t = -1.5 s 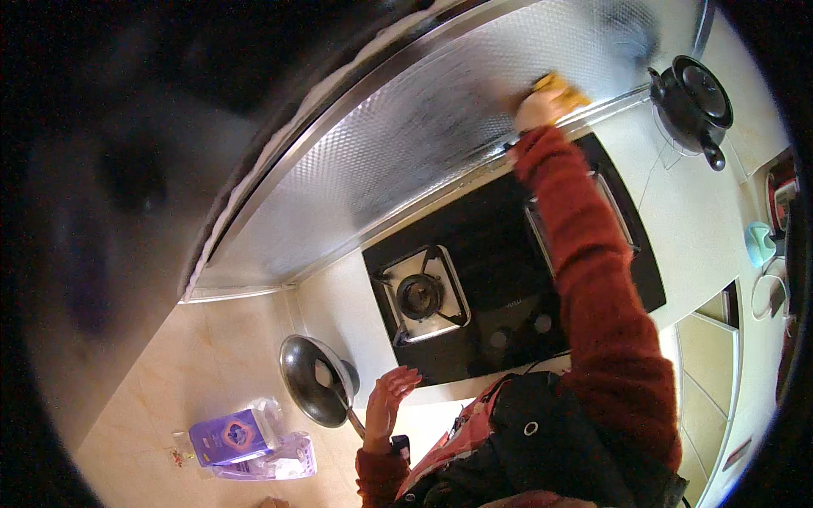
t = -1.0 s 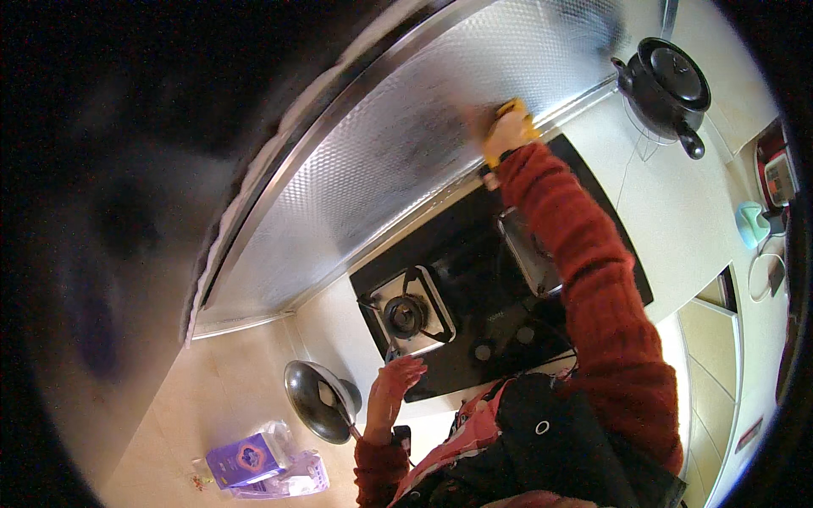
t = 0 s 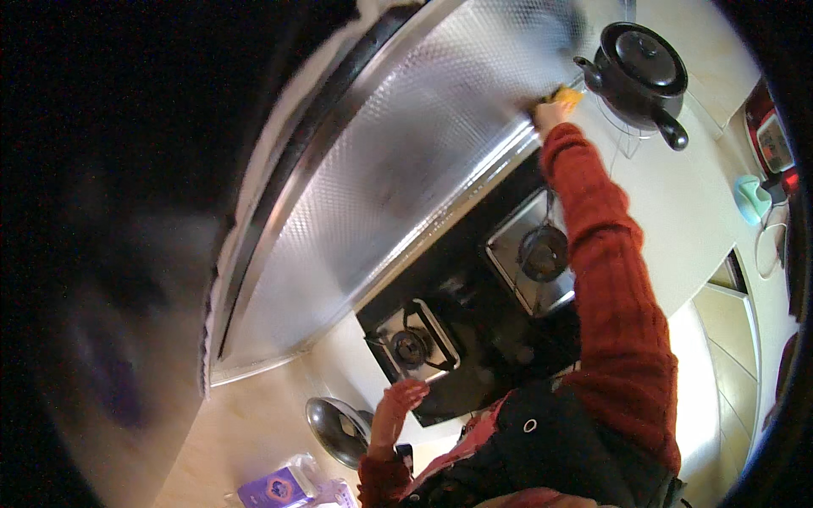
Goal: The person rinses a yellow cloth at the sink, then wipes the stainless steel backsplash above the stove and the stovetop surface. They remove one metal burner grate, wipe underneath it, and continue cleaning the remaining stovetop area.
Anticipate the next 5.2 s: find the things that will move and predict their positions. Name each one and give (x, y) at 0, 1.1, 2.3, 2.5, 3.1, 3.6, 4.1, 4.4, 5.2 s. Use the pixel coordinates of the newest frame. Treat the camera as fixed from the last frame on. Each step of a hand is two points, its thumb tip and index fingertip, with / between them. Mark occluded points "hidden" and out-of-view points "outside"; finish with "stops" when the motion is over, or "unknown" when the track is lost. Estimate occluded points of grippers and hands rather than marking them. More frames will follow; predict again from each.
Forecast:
yellow cloth: (564, 98) (509, 153) (534, 165) (534, 165) (534, 165) (534, 165) (534, 165) (531, 165) (594, 68)
black clay pot with wire stand: (636, 76) (636, 76) (623, 78) (621, 78) (666, 101) (701, 129) (724, 137) stops
left hand: (386, 387)/(413, 379) (390, 411)/(417, 397) (506, 409)/(532, 377) (524, 399)/(546, 365) (544, 376)/(566, 342) (563, 357)/(585, 327) (544, 358)/(561, 337) (527, 391)/(535, 372) (500, 403)/(509, 387)
right hand: (541, 118)/(544, 120) (502, 128)/(508, 130) (626, 149)/(626, 146) (622, 142)/(624, 141) (686, 146)/(679, 147) (717, 175)/(714, 177) (693, 231)/(689, 234) (556, 178)/(548, 172) (605, 65)/(614, 62)

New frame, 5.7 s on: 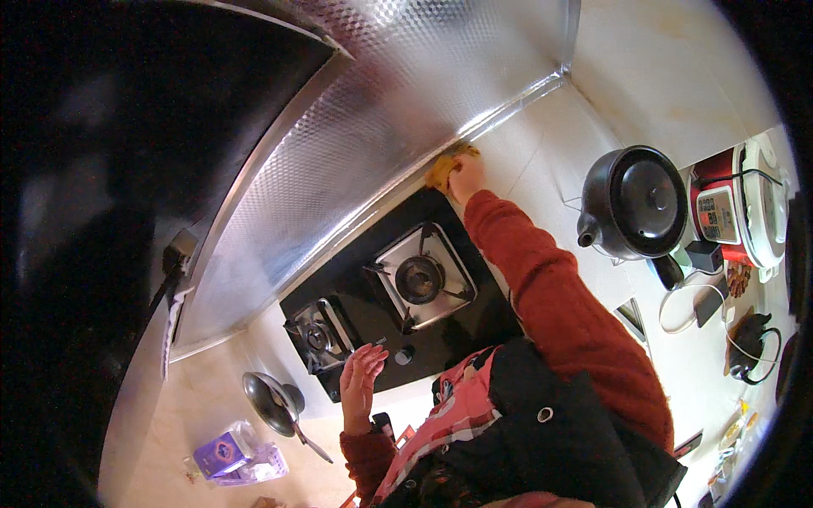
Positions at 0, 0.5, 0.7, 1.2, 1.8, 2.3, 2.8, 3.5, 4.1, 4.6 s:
yellow cloth: (448, 165) (493, 104) (501, 30) (449, 86) (483, 74) (468, 59) (521, 99) (511, 110) (474, 139) (402, 185)
left hand: (356, 362)/(369, 349) (362, 375)/(374, 364) (361, 373)/(373, 364) (366, 362)/(380, 351) (358, 370)/(371, 358) (358, 382)/(369, 370) (362, 390)/(372, 379) (354, 382)/(367, 371) (365, 414)/(374, 400) (415, 434)/(423, 420)
right hand: (454, 169)/(455, 156) (489, 97)/(501, 92) (484, 38)/(515, 19) (435, 99)/(464, 72) (469, 79)/(494, 62) (448, 72)/(475, 52) (523, 88)/(534, 83) (498, 114)/(520, 94) (470, 136)/(478, 132) (396, 190)/(402, 189)

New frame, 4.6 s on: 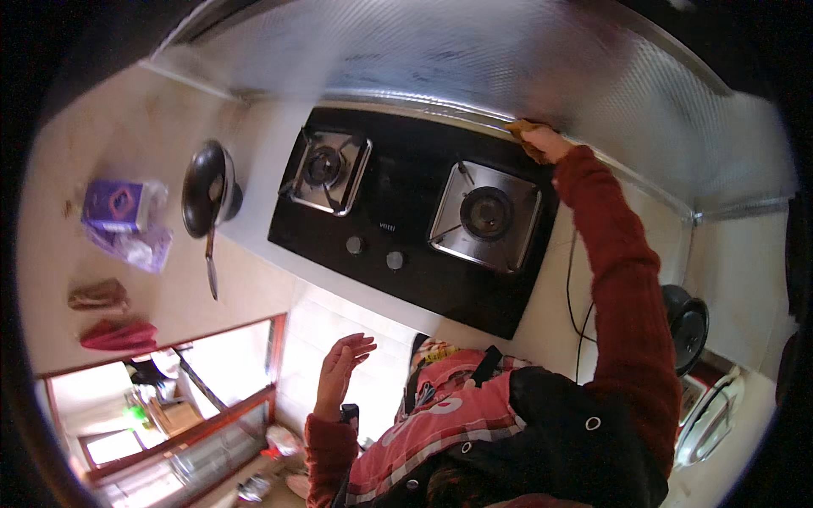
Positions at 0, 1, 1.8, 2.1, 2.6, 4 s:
yellow cloth: (527, 137) (446, 108) (495, 127) (447, 119) (451, 123) (428, 101)
left hand: (347, 346)/(362, 336) (307, 293)/(324, 289) (319, 287)/(337, 282) (328, 288)/(346, 283) (324, 288)/(341, 285) (301, 270)/(317, 269)
right hand: (521, 136)/(520, 139) (435, 123)/(451, 127) (504, 104)/(506, 124) (444, 126)/(454, 124) (448, 129)/(469, 130) (412, 119)/(429, 105)

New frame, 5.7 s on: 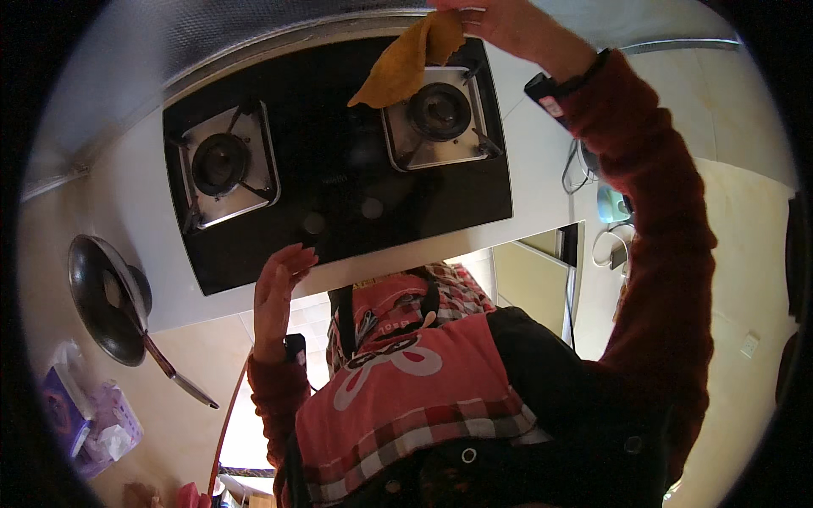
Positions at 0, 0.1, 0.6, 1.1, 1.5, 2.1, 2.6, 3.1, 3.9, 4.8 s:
yellow cloth: (409, 58) (403, 63) (389, 75) (396, 54) (357, 44) (422, 14) (207, 64) (363, 35) (214, 83) (145, 127)
left hand: (281, 266)/(294, 244) (277, 273)/(292, 255) (290, 282)/(301, 260) (289, 261)/(307, 242) (258, 279)/(275, 263) (230, 283)/(247, 267) (229, 294)/(245, 278) (217, 296)/(233, 280) (216, 301)/(233, 285) (224, 315)/(237, 298)
right hand: outside/(436, 7) (446, 20)/(433, 16) (410, 48)/(396, 37) (418, 12)/(416, 15) (373, 50)/(373, 39) (403, 33)/(408, 39) (219, 82)/(225, 76) (357, 41)/(367, 41) (214, 93)/(230, 65) (158, 146)/(155, 144)

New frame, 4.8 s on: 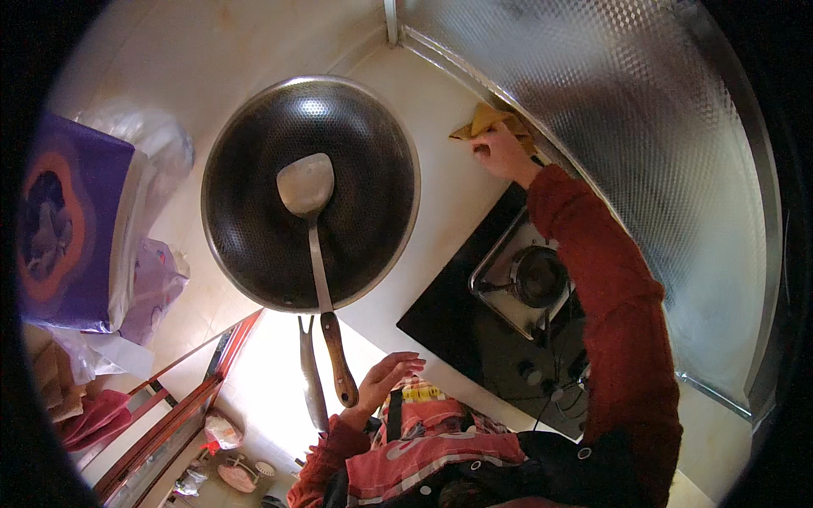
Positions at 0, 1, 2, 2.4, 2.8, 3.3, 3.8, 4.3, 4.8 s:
yellow cloth: (492, 126) (469, 96) (488, 106) (459, 85) (577, 190) (599, 225) (540, 158) (456, 209) (490, 141)
left hand: (402, 363)/(417, 356) (386, 341)/(395, 331) (386, 341)/(394, 332) (386, 340)/(394, 332) (384, 337)/(392, 327) stops
right hand: (480, 155)/(475, 145) (487, 126)/(485, 116) (499, 139)/(495, 119) (474, 115)/(469, 97) (594, 216)/(584, 197) (606, 254)/(601, 240) (530, 178)/(529, 165) (460, 231)/(460, 223) (497, 170)/(495, 147)

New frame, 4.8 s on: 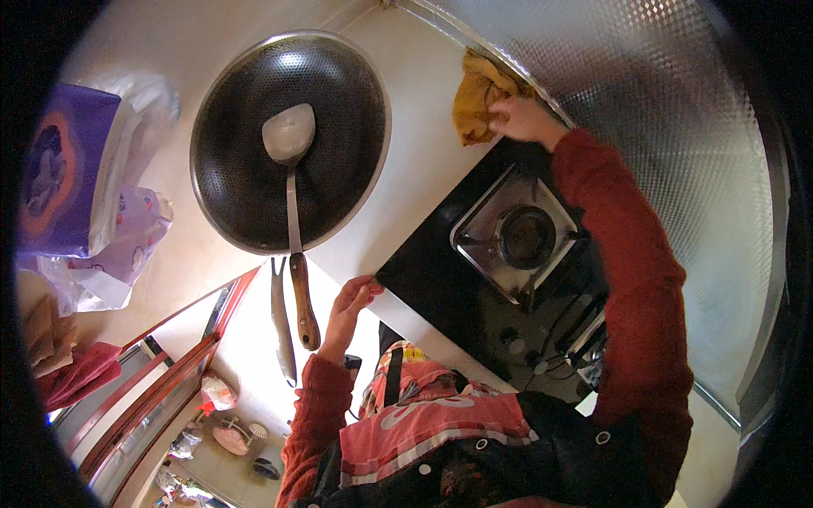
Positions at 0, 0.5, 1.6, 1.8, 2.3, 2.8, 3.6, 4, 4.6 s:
yellow cloth: (484, 98) (502, 120) (572, 239) (554, 264) (550, 263) (556, 253) (485, 174) (535, 163) (522, 136)
black metal burner grate: (521, 236) (521, 236) (521, 236) (521, 236) (517, 225) (510, 217) (418, 289) (417, 293) (421, 297)
left hand: (364, 288)/(372, 278) (367, 286)/(373, 276) (412, 285)/(410, 271) (491, 284)/(487, 273) (523, 276)/(500, 279) (476, 252)/(481, 258) (390, 344)/(406, 336) (387, 348)/(405, 340) (395, 353)/(413, 341)
right hand: (491, 128)/(489, 105) (539, 142)/(539, 136) (554, 277)/(563, 249) (531, 297)/(540, 272) (531, 291)/(533, 270) (559, 254)/(568, 239) (475, 200)/(472, 199) (548, 185)/(541, 178) (519, 159)/(516, 151)

